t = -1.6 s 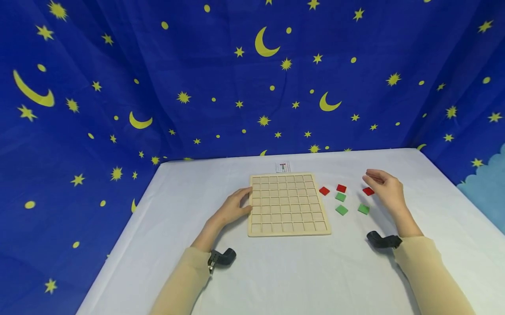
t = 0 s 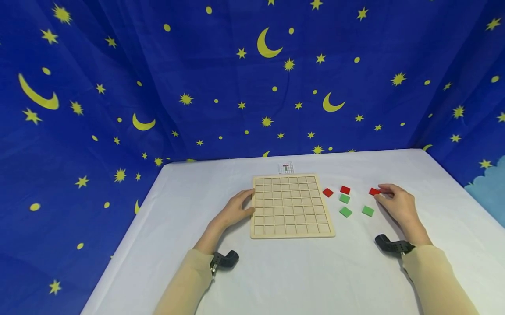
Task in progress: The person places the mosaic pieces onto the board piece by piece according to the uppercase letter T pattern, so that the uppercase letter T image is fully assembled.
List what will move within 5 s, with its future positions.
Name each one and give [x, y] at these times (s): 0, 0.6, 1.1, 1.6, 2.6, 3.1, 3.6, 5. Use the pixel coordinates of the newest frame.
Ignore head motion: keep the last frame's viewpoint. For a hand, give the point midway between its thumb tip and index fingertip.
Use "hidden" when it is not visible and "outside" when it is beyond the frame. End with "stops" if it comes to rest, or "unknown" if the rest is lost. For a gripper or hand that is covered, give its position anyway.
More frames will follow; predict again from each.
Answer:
red square tile: [374, 192] [377, 179] [355, 164] [317, 161] [277, 170] [276, 180] [277, 186] [277, 187]
right hand: [377, 191] [380, 178] [358, 163] [319, 159] [279, 169] [276, 178] [276, 184] [276, 175]

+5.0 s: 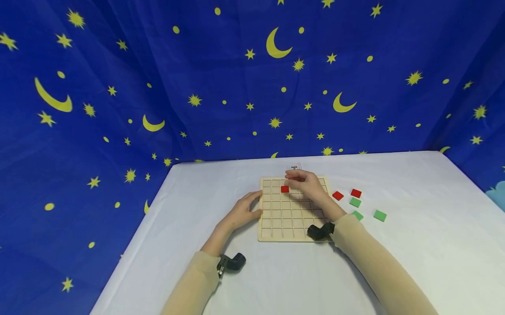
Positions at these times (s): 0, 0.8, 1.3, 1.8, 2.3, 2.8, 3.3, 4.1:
red square tile: [356, 193] [356, 193] [356, 193] [356, 193] [356, 192] [355, 192] [355, 190] [352, 178]
right hand: [284, 177] [328, 166] [353, 175] [358, 186] [357, 190] [356, 191] [358, 188] [353, 176]

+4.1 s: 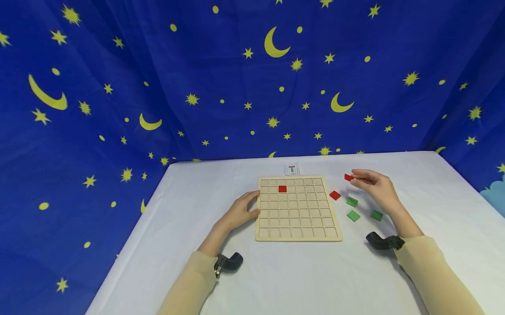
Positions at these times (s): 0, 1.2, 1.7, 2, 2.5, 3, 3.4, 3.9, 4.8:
red square tile: [349, 178] [295, 175] [291, 181] [290, 183] [292, 187] stops
right hand: [350, 176] [296, 173] [291, 178] [290, 181] [291, 185] [290, 186] [289, 184] [299, 171] [339, 182]

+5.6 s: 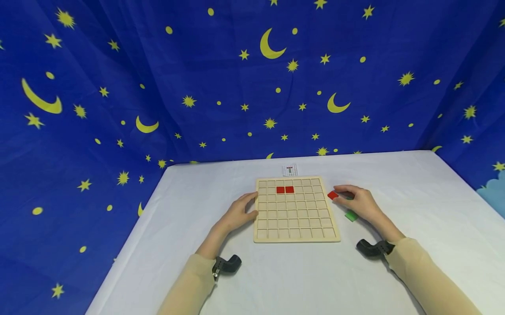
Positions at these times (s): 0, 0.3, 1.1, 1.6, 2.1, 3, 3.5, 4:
red square tile: [333, 195] [333, 195] [336, 185] [323, 176] [305, 176] [299, 185] [298, 189] [298, 189]
right hand: [333, 194] [333, 195] [338, 184] [324, 174] [306, 174] [298, 184] stops

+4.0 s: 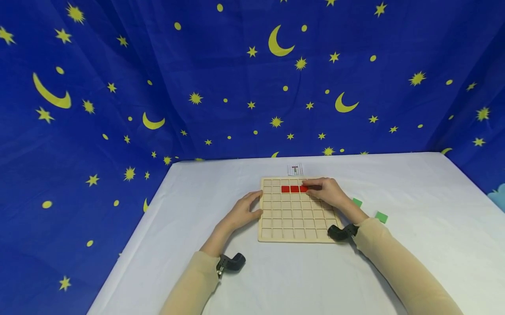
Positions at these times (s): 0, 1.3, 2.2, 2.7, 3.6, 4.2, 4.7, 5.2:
green square tile: [357, 202] [357, 202] [357, 202] [357, 201] [350, 179] [315, 179] [301, 180] [297, 186]
right hand: [303, 186] [359, 186] [358, 201] [360, 201] [353, 179] [318, 177] [303, 178] [300, 186]

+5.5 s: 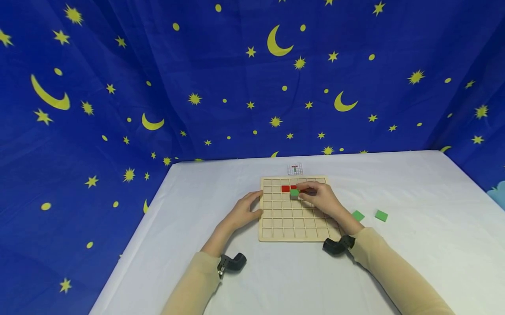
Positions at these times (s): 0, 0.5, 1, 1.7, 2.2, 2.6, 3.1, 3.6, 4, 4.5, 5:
green square tile: [358, 215] [358, 215] [358, 215] [358, 215] [358, 215] [358, 215] [358, 215] [357, 216] [357, 213] [360, 204] [358, 187]
right hand: [295, 192] [297, 194] [296, 194] [322, 182] [354, 198] [358, 209] [359, 213] [357, 214] [357, 212] [362, 202] [360, 187]

